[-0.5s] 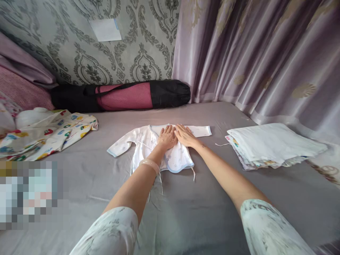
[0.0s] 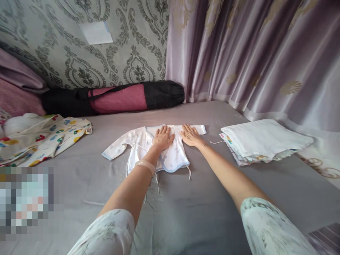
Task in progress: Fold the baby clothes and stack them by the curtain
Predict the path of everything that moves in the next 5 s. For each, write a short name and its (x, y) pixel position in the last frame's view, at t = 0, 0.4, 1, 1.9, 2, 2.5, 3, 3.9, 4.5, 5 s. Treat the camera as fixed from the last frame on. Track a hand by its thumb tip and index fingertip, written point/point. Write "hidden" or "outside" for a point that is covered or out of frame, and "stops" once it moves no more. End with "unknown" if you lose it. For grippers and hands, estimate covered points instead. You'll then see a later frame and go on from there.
left hand: (173, 135)/(170, 128) (174, 135)/(170, 128) (156, 156)/(159, 148) (113, 147)/(110, 149) (111, 146)/(110, 149) (102, 135)/(104, 135) (110, 136)/(111, 134) (114, 140)/(112, 135) (145, 150)/(146, 148) (150, 163)/(150, 156)
right hand: (181, 131)/(183, 126) (193, 130)/(195, 125) (159, 131)/(164, 124) (139, 135)/(139, 131) (138, 135)/(140, 129) (137, 136)/(141, 129) (137, 137)/(140, 129) (137, 133)/(140, 127) (174, 132)/(176, 127) (157, 159)/(159, 150)

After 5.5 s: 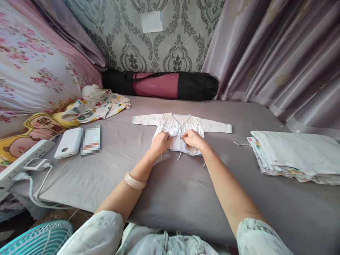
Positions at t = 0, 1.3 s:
left hand: (171, 138)/(169, 141) (178, 149)/(180, 151)

